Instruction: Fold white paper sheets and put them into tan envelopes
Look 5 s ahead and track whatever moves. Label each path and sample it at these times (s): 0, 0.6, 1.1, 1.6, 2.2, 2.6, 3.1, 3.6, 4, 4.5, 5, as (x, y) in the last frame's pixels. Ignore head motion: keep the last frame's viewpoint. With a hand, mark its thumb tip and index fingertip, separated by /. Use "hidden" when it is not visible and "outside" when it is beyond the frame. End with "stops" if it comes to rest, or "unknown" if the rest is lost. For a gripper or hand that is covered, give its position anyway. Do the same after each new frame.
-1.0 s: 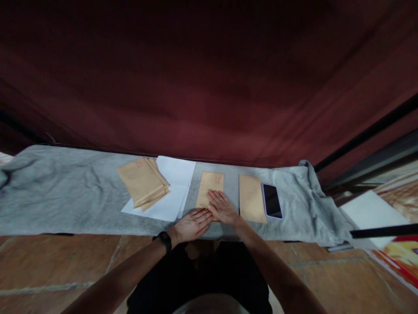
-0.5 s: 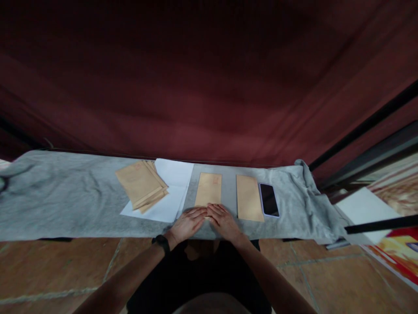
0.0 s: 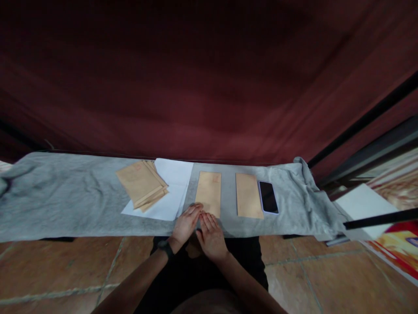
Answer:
tan envelope: (208, 194) (208, 191) (208, 193) (208, 193) (208, 193) (218, 186) (209, 195) (209, 192) (209, 197) (209, 196) (209, 193)
left hand: (199, 214)/(204, 209) (222, 206)/(224, 196) (199, 210)/(199, 199) unknown
right hand: (199, 231)/(199, 216) (213, 230)/(210, 220) (210, 228)/(209, 215) (211, 223)/(209, 215) (209, 220)/(209, 214) (220, 206)/(217, 207) (211, 217)/(207, 223) (212, 230)/(207, 219) (212, 231)/(207, 218) (213, 232)/(208, 218) (218, 230)/(211, 224)

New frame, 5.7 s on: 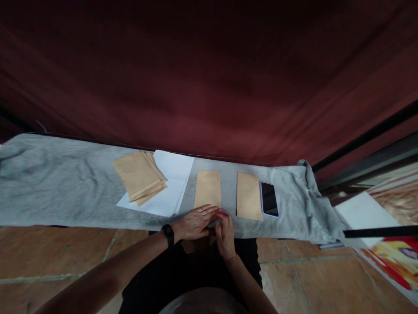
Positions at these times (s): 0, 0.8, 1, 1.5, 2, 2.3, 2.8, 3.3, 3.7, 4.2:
tan envelope: (208, 192) (207, 191) (207, 192) (208, 194) (214, 196) (234, 187) (249, 195) stops
left hand: (211, 233)/(221, 216) (206, 242)/(213, 222) (201, 234)/(209, 220) (193, 223)/(206, 214) (202, 226)/(213, 221) (203, 233)/(215, 225) (196, 239)/(205, 233) (173, 213)/(171, 202) (167, 210)/(170, 208) (166, 206)/(169, 204)
right hand: (219, 224)/(215, 215) (211, 214)/(212, 201) (214, 220)/(216, 205) (218, 223)/(219, 210) (217, 217)/(213, 220) (238, 210)/(236, 215) (251, 212)/(250, 217) (250, 213)/(245, 218) (248, 217)/(244, 219) (237, 216)/(236, 217)

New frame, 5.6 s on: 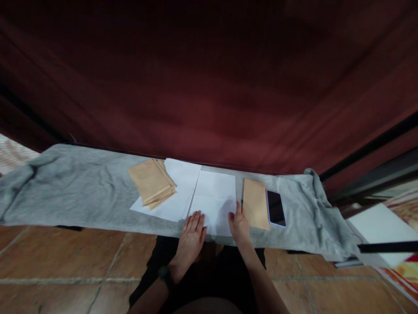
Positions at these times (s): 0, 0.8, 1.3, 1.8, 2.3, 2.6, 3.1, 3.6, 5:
stack of white paper: (174, 189) (174, 189) (174, 189) (174, 189) (174, 189) (174, 189) (174, 189) (174, 189) (163, 189)
left hand: (204, 228)/(205, 216) (209, 209)/(206, 196) (205, 212)/(200, 198) (205, 212)/(199, 198) (205, 209)/(200, 197) (209, 201)/(210, 191) (213, 183)/(208, 174) (209, 181)/(204, 171) (183, 186)/(188, 178)
right hand: (232, 214)/(235, 203) (218, 207)/(223, 195) (224, 208)/(228, 197) (238, 215)/(240, 205) (230, 210)/(232, 199) (214, 197)/(213, 189) (219, 181)/(220, 174) stops

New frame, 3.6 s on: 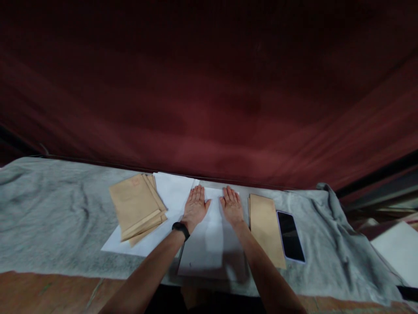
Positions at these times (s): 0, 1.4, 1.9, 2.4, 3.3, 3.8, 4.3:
white paper sheet: (214, 228) (215, 228) (216, 228) (207, 227) (198, 224) stops
stack of white paper: (163, 215) (152, 215) (141, 214) stops
left hand: (209, 200)/(203, 188) (177, 208)/(184, 197) (190, 214)/(190, 203) (186, 219)/(188, 204) (185, 222)/(190, 206) (197, 219)/(197, 204) (193, 217)/(190, 202)
right hand: (222, 199)/(224, 189) (223, 199)/(224, 190) (223, 205)/(225, 194) (215, 218)/(217, 206) (203, 224)/(206, 210) (210, 218)/(213, 205) (219, 219)/(225, 206)

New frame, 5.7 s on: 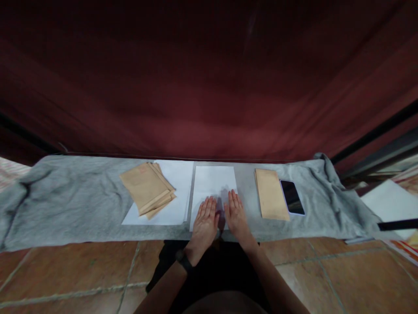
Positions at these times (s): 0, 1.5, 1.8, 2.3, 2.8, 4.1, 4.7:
left hand: (214, 216)/(215, 201) (212, 218)/(211, 203) (212, 211)/(214, 197) (210, 208)/(203, 195) (208, 207)/(199, 194) (213, 201)/(209, 188) (209, 200)/(201, 188)
right hand: (227, 208)/(229, 193) (225, 213)/(226, 198) (216, 208)/(216, 196) (224, 207)/(229, 195) (228, 208)/(237, 195) (220, 199)/(223, 188) (228, 200)/(235, 189)

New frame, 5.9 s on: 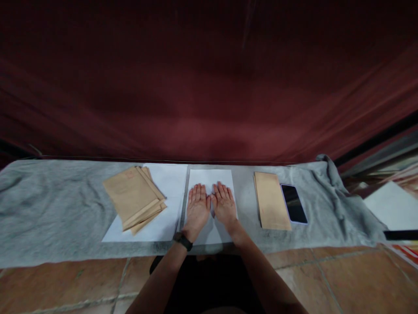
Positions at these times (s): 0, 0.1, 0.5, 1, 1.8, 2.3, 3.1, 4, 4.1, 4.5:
left hand: (207, 198)/(203, 188) (200, 196)/(196, 188) (179, 191)/(162, 175) (187, 192)/(175, 179) (207, 194)/(206, 182) (207, 194)/(201, 182) (210, 189)/(211, 177) (205, 180)/(200, 170) stops
right hand: (213, 197)/(214, 186) (212, 197)/(214, 186) (212, 197)/(214, 186) (212, 198)/(214, 186) (213, 197)/(214, 186) (218, 197)/(224, 186) (211, 188)/(211, 179) (221, 179)/(225, 171) (223, 180)/(228, 171) (232, 185)/(237, 176)

